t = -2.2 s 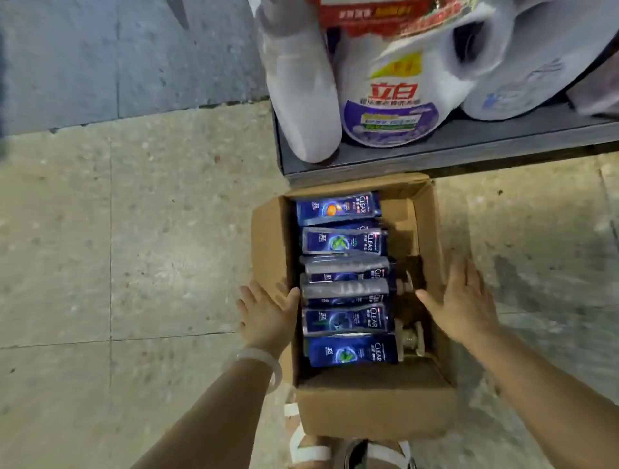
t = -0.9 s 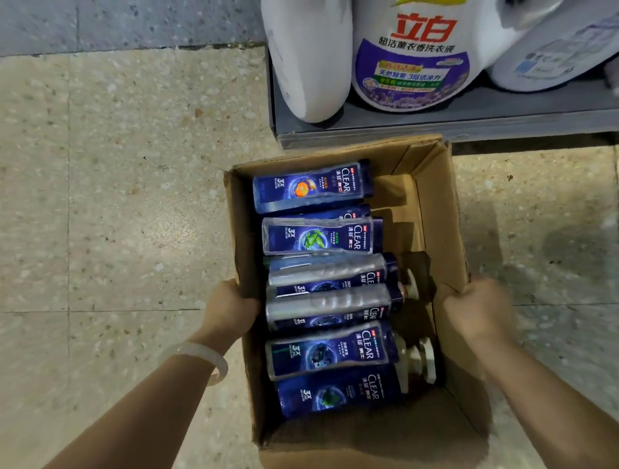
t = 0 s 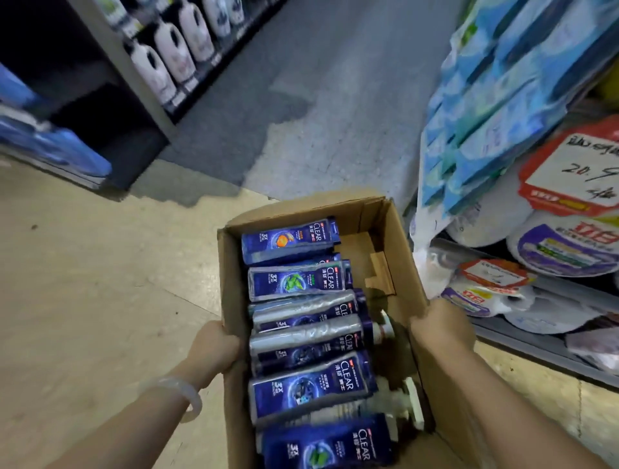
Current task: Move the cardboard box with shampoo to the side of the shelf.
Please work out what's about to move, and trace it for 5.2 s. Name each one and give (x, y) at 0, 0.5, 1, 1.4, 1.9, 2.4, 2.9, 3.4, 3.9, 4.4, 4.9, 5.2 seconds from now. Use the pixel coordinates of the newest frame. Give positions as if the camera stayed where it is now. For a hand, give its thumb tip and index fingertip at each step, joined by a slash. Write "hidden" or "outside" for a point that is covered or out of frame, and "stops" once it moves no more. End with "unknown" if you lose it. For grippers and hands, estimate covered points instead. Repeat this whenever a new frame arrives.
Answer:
open cardboard box: (339, 338) (265, 193) (268, 34) outside outside outside outside outside outside outside outside outside
left hand: (241, 348)/(241, 352) (169, 197)/(173, 201) (194, 31)/(190, 17) outside outside outside outside outside outside outside outside outside
right hand: (417, 318)/(422, 318) (336, 156)/(340, 157) (327, 16)/(333, 22) outside outside outside outside outside outside outside outside outside

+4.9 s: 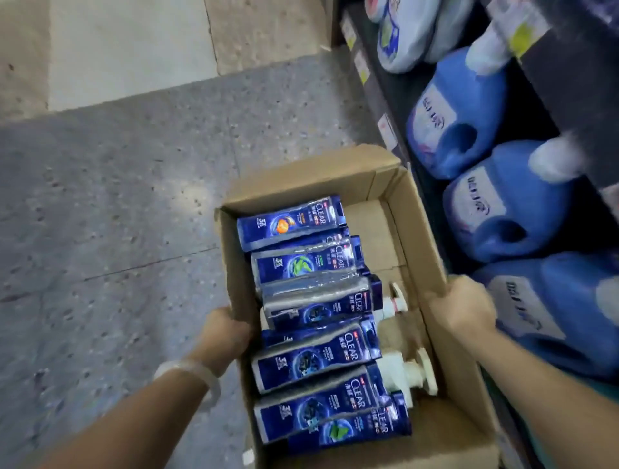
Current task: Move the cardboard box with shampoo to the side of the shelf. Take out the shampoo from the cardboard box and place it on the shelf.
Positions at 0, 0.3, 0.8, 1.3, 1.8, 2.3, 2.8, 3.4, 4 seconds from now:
open cardboard box: (353, 314) (353, 292) (355, 280) (362, 284) stops
dark CLEAR shampoo bottle: (315, 357) (315, 357) (315, 357) (315, 357) (315, 357) (351, 296) (361, 272) (514, 130) hidden
dark CLEAR shampoo bottle: (321, 404) (321, 404) (321, 404) (321, 404) (321, 404) (356, 320) (393, 319) hidden hidden
left hand: (253, 324)/(254, 326) (282, 295)/(283, 296) (290, 286)/(293, 287) (317, 281)/(303, 263) (329, 299)/(331, 286) (331, 314)/(334, 288) (354, 305)/(348, 277) (490, 217)/(476, 168) unknown
right hand: (430, 290)/(437, 292) (410, 267)/(418, 269) (413, 265)/(423, 258) (397, 342)/(407, 334) (343, 312)/(370, 333) (333, 302)/(346, 330) (370, 315)/(386, 320) (530, 239)/(583, 268) unknown

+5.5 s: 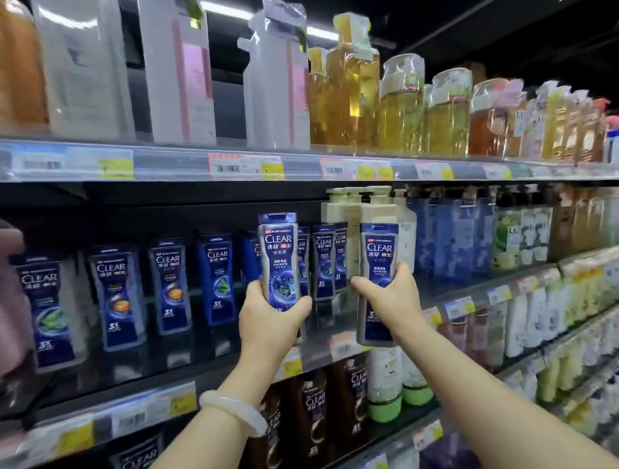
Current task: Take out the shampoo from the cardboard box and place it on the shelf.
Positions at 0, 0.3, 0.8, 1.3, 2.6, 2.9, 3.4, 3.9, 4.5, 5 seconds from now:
dark CLEAR shampoo bottle: (280, 269) (293, 266) (304, 258) (310, 258) (333, 268) (354, 262) (356, 262) (363, 263) hidden hidden
dark CLEAR shampoo bottle: (378, 280) (375, 247) (358, 260) (351, 260) (353, 257) hidden hidden hidden hidden hidden
left hand: (308, 297)/(283, 285) (315, 289)/(292, 272) (327, 274)/(307, 263) (332, 275)/(312, 262) (342, 280)/(333, 277) (359, 278)/(349, 275) (363, 276)/(353, 273) (353, 270)/(327, 261) outside unknown
right hand: (352, 277)/(375, 267) (352, 245)/(369, 235) (340, 265)/(351, 250) (339, 281)/(355, 276) (359, 280)/(359, 274) (369, 278)/(362, 272) (371, 284)/(359, 276) (375, 263)/(367, 253) outside unknown

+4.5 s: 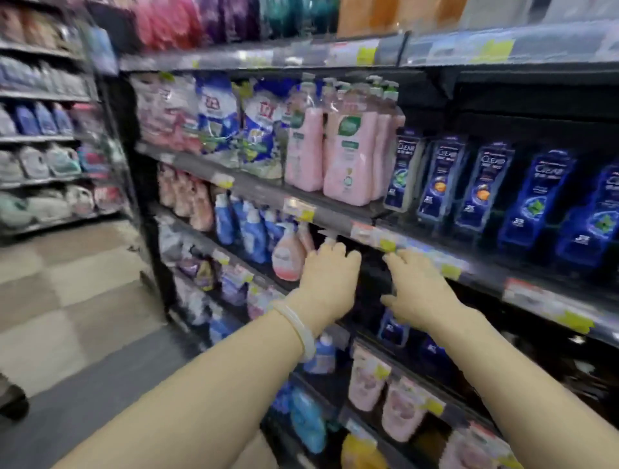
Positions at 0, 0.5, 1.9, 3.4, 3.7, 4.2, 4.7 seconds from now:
clear CLEAR shampoo bottle with green leaf: hidden hidden (178, 362) (192, 422) (190, 424) (189, 418) (201, 396)
dark CLEAR shampoo bottle: hidden hidden (187, 373) (209, 428) (208, 430) (205, 429) (215, 398)
left hand: (350, 279)/(352, 248) (142, 339)/(143, 315) (157, 370)/(164, 366) (190, 430)/(185, 422) (190, 431)/(186, 422) (187, 428)/(184, 417) (200, 402)/(200, 394)
right hand: (378, 292)/(385, 255) (177, 339)/(173, 315) (193, 379)/(203, 374) (210, 421)/(210, 434) (207, 421)/(209, 433) (198, 419)/(209, 432) (206, 395)/(216, 397)

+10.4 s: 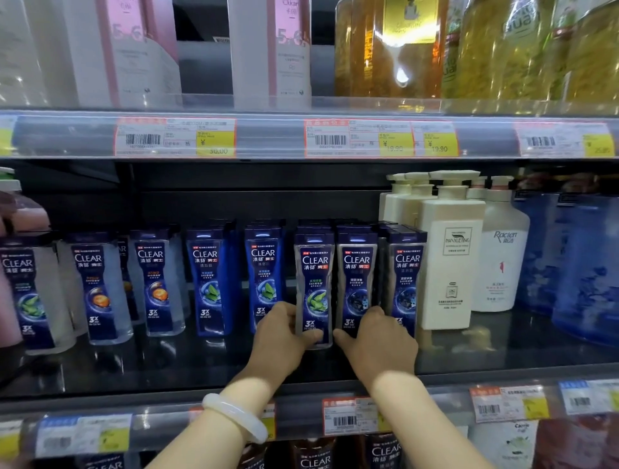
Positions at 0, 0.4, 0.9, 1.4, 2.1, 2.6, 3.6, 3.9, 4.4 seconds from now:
left hand: (320, 326)/(305, 308) (316, 312)/(286, 283) (145, 402)/(123, 361) unknown
right hand: (335, 320)/(364, 317) (342, 312)/(360, 309) (162, 404)/(158, 373) outside unknown

